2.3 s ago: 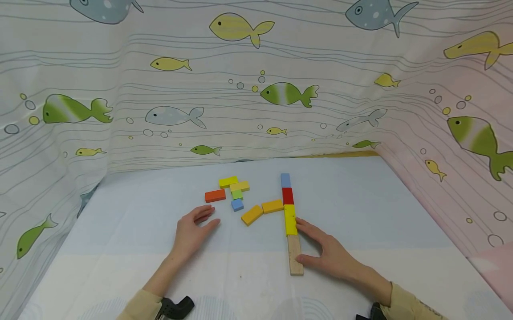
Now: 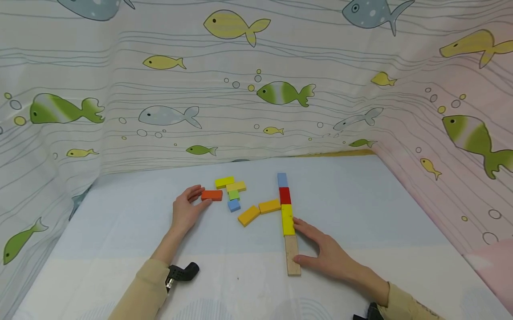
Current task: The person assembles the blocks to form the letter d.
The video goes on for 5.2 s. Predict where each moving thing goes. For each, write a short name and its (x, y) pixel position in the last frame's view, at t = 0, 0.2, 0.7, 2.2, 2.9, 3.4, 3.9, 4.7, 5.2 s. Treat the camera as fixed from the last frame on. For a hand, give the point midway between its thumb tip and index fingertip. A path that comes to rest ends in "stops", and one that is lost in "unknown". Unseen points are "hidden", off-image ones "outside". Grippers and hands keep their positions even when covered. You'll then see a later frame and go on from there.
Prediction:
red-orange rectangular block: (212, 196) (212, 195) (212, 197) (210, 208) (212, 217) (216, 225) (221, 229) (226, 232) (230, 234)
left hand: (199, 193) (199, 193) (198, 197) (195, 210) (197, 220) (202, 228) (207, 232) (213, 236) (217, 238)

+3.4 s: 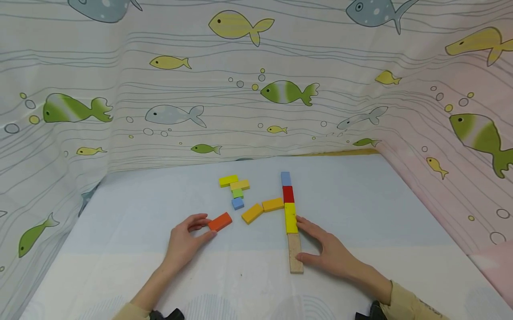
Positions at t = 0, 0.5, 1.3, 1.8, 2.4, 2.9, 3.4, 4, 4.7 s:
red-orange rectangular block: (220, 222) (225, 227) (229, 229) (234, 231) (238, 233) stops
left hand: (206, 225) (211, 230) (217, 233) (221, 235) (227, 237) stops

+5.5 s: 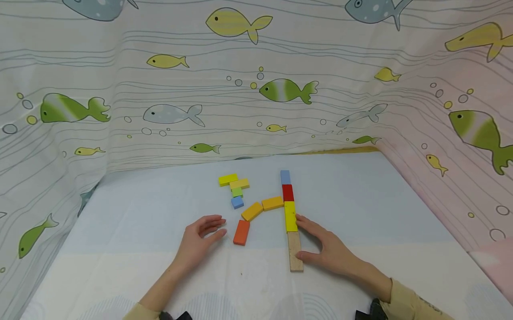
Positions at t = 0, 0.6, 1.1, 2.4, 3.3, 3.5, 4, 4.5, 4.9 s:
left hand: (219, 225) (216, 211) (214, 200) (211, 184) (215, 180) (215, 180) (215, 180) (214, 181) (209, 184)

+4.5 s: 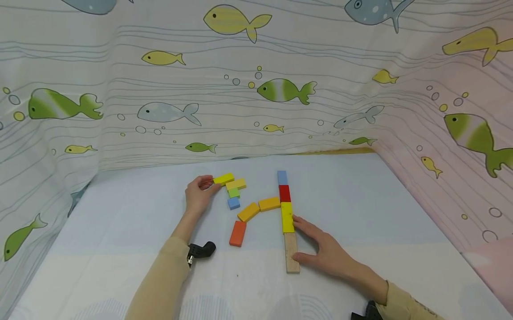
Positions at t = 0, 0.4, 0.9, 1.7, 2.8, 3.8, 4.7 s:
bright yellow rectangular block: (224, 179) (218, 182) (214, 188) (208, 209) (211, 239) (217, 254) (224, 257)
left hand: (210, 181) (205, 184) (199, 191) (192, 211) (195, 241) (205, 260) (213, 255)

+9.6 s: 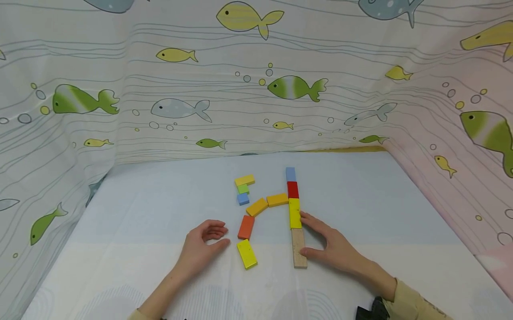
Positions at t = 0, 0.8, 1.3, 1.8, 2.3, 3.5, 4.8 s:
pale yellow rectangular block: (244, 180) (244, 180) (244, 180) (244, 180) (244, 180) (238, 182) (218, 208)
left hand: (223, 235) (221, 209) (222, 197) (224, 188) (228, 184) (224, 184) (203, 211)

